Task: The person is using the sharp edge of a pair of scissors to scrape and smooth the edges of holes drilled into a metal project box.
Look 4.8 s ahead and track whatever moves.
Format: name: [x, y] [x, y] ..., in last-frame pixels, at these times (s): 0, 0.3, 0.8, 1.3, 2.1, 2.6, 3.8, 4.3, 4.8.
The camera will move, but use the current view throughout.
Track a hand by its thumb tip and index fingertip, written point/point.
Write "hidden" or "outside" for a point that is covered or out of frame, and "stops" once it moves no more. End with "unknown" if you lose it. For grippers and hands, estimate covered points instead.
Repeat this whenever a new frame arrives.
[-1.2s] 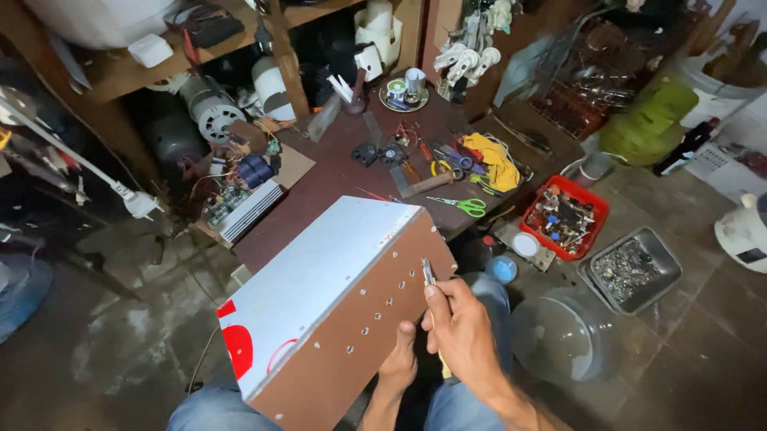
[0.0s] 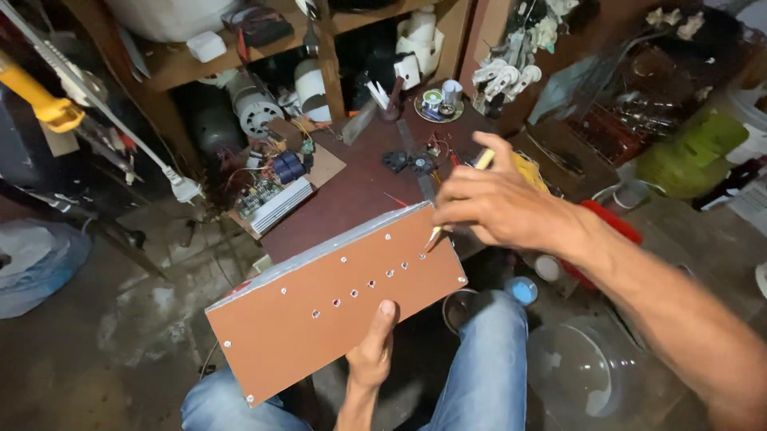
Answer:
brown and white project box: [336, 302] [339, 298] [337, 296] [339, 294] [340, 292] [338, 296] [345, 307] [333, 288] [347, 265]
yellow utility knife: [460, 200] [429, 192] [412, 192] [395, 188] [474, 239] [445, 241] [393, 339] [437, 203] [413, 217]
left hand: [387, 304]/[373, 278] [388, 299]/[376, 280] [386, 297]/[365, 269] [386, 294]/[367, 268] [388, 295]/[368, 267] [388, 297]/[374, 272] [373, 332]/[426, 329] [378, 293]/[373, 271] [356, 281]/[364, 258]
right hand: [461, 218]/[435, 225] [459, 200]/[431, 227] [416, 212]/[427, 228] [414, 221]/[418, 225] [467, 239]/[457, 230] [445, 244]/[425, 235] [403, 293]/[401, 311] [442, 207]/[430, 230] [435, 227]/[402, 251]

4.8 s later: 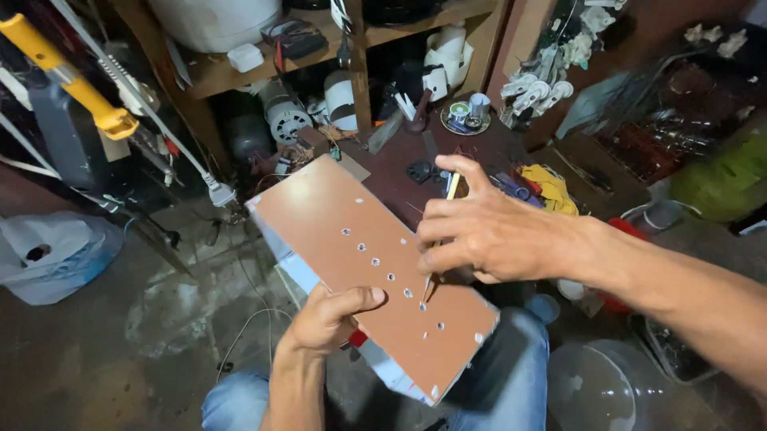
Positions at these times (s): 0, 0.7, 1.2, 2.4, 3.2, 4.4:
brown and white project box: [372, 278] [400, 287] [400, 286] [400, 277] [397, 278] [384, 259]
yellow utility knife: [441, 236] [442, 255] [449, 267] [456, 266] [473, 311] [474, 287]
left hand: [380, 295]/[388, 271] [402, 294]/[412, 285] [406, 295]/[414, 292] [413, 298]/[417, 290] [411, 301]/[413, 296] [415, 290]/[421, 278]
right hand: [462, 247]/[429, 270] [458, 262]/[446, 288] [468, 274]/[445, 288] [463, 281]/[453, 288] [469, 308]/[471, 317] [470, 289]/[465, 297]

